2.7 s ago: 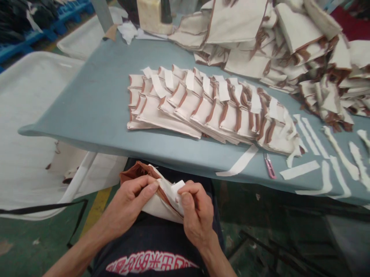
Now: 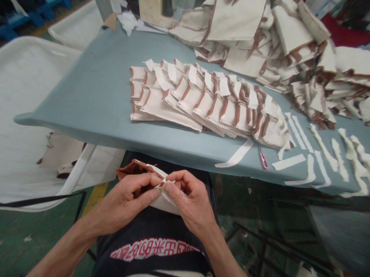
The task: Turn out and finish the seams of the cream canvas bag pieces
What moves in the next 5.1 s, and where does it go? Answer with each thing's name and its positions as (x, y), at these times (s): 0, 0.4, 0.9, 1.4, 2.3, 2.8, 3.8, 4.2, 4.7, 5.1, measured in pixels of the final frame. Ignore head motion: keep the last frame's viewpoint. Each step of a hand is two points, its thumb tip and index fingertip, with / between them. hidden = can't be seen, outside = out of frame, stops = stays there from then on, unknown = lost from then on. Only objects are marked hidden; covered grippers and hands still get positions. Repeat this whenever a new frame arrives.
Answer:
cream canvas bag with brown lining: (154, 189) (154, 191) (158, 192) (161, 193) (156, 197) (160, 198) (158, 202) (158, 202) (162, 205) (170, 198)
white fabric strip: (169, 194) (168, 203) (175, 200) (178, 201) (170, 200) (161, 209) (170, 218) (171, 213) (178, 220) (172, 228)
left hand: (161, 188)/(163, 198) (157, 186)/(158, 198) (161, 182)/(157, 188) (165, 178)/(171, 189) (154, 174)/(163, 179) (147, 184)/(167, 184) (169, 180)/(149, 192) (174, 178)/(154, 189) (180, 182)/(148, 197) (179, 195)/(143, 202)
right hand: (162, 183)/(163, 185) (156, 183)/(162, 186) (167, 175)/(168, 182) (179, 177)/(179, 160) (168, 174)/(176, 181) (159, 181)/(163, 186) (179, 184)/(177, 195) (173, 181)/(174, 190) (176, 188)/(182, 198) (180, 173)/(199, 193)

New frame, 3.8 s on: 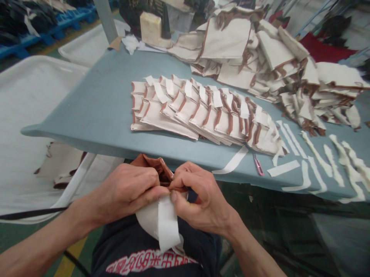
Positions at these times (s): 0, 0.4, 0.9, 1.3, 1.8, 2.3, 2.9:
cream canvas bag with brown lining: (156, 208) (157, 208) (160, 211) (167, 204) (170, 203) (169, 202) (163, 201)
white fabric strip: (168, 223) (169, 219) (175, 225) (170, 233) (175, 242) (169, 222) (167, 203)
left hand: (167, 187)/(148, 199) (171, 184)/(153, 196) (177, 188)/(147, 203) (176, 200)/(143, 209) (166, 209)/(146, 222) (169, 185)/(150, 201) (169, 175)/(150, 191)
right hand: (176, 191)/(175, 201) (171, 187)/(171, 197) (174, 194)/(179, 204) (177, 180)/(195, 199) (171, 191)/(189, 200) (175, 172)/(185, 189) (181, 163)/(175, 169)

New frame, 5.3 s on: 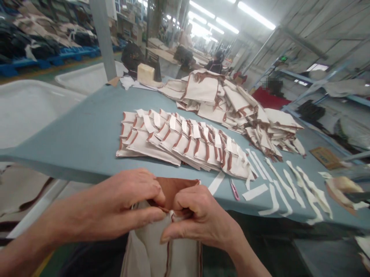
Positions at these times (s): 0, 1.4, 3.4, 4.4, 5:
cream canvas bag with brown lining: (165, 235) (152, 240) (152, 244) (145, 248) (153, 254)
left hand: (161, 213)/(154, 215) (152, 211)/(146, 225) (143, 217)/(131, 237) (130, 189)/(118, 207) (161, 230)/(148, 229)
right hand: (151, 250)/(188, 223) (161, 214)/(165, 221) (155, 223)/(159, 230) (169, 212)/(178, 218) (151, 229)/(164, 229)

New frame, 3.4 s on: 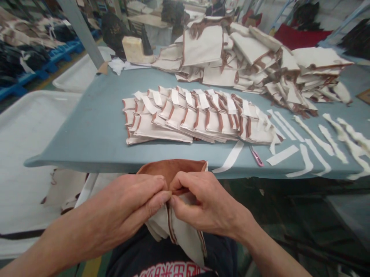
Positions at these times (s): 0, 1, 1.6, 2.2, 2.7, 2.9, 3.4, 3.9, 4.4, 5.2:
cream canvas bag with brown lining: (175, 217) (168, 221) (175, 227) (172, 223) (171, 229) (172, 229) (172, 228) (173, 227) (176, 231) (160, 235)
left hand: (161, 195)/(154, 213) (141, 171)/(134, 190) (179, 205)/(167, 205) (165, 189)/(167, 200) (169, 194)/(163, 204) (166, 192)/(163, 205) (163, 191)/(166, 201) (165, 189)/(171, 198) (162, 197)/(173, 200) (152, 215)/(137, 222)
right hand: (174, 198)/(179, 204) (186, 188)/(197, 192) (169, 205)/(184, 203) (177, 191)/(182, 200) (169, 199)/(183, 204) (173, 193)/(183, 202) (175, 194)/(183, 202) (177, 194)/(184, 200) (171, 200)/(176, 200) (165, 209)/(166, 224)

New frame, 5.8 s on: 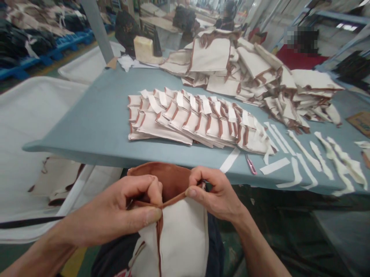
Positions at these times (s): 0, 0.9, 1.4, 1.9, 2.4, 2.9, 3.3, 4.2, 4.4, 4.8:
cream canvas bag with brown lining: (171, 227) (160, 225) (173, 207) (164, 208) (162, 217) (159, 215) (160, 218) (159, 222) (160, 223) (156, 222)
right hand: (180, 190)/(194, 196) (190, 191)/(198, 199) (175, 177)/(186, 184) (171, 186)/(178, 186) (160, 203)/(174, 197) (166, 190)/(170, 189) (165, 193)/(174, 196) (172, 186)/(169, 197) (175, 187)/(171, 194) (164, 190)/(172, 192)

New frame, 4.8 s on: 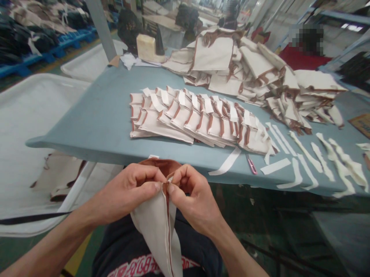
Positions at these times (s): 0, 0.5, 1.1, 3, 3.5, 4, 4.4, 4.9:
cream canvas bag with brown lining: (157, 217) (156, 216) (154, 210) hidden (168, 187) (159, 195) (155, 195) (158, 195)
white fabric strip: (228, 162) (228, 162) (228, 162) (225, 162) (224, 163) (174, 149) (161, 154) (165, 154)
left hand: (163, 189)/(161, 201) (164, 195)/(155, 204) (152, 180)/(148, 199) unknown
right hand: (165, 187)/(174, 188) (165, 182)/(170, 178) (149, 197)/(158, 203) (235, 153)/(239, 154) (228, 155)/(227, 159) (178, 164)/(177, 174) (168, 166)/(171, 175) (175, 166)/(172, 173)

